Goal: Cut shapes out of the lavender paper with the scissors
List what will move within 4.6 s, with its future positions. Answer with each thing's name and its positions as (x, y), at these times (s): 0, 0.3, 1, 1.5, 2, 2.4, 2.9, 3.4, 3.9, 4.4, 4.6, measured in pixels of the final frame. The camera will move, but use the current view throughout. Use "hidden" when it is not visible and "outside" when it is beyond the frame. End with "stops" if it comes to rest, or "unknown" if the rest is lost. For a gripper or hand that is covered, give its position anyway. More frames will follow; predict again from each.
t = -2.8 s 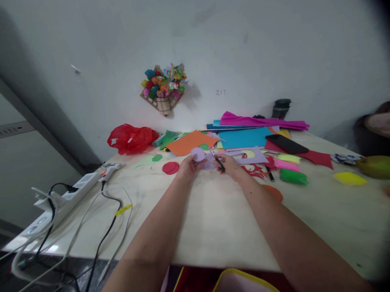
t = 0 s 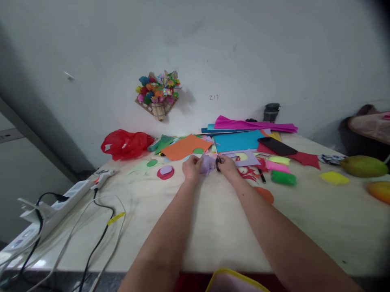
black-handled scissors: hidden (221, 156) (216, 160) (211, 163) (211, 164) stops
small square lavender paper piece: (207, 163) (205, 160) (199, 157) (196, 157) stops

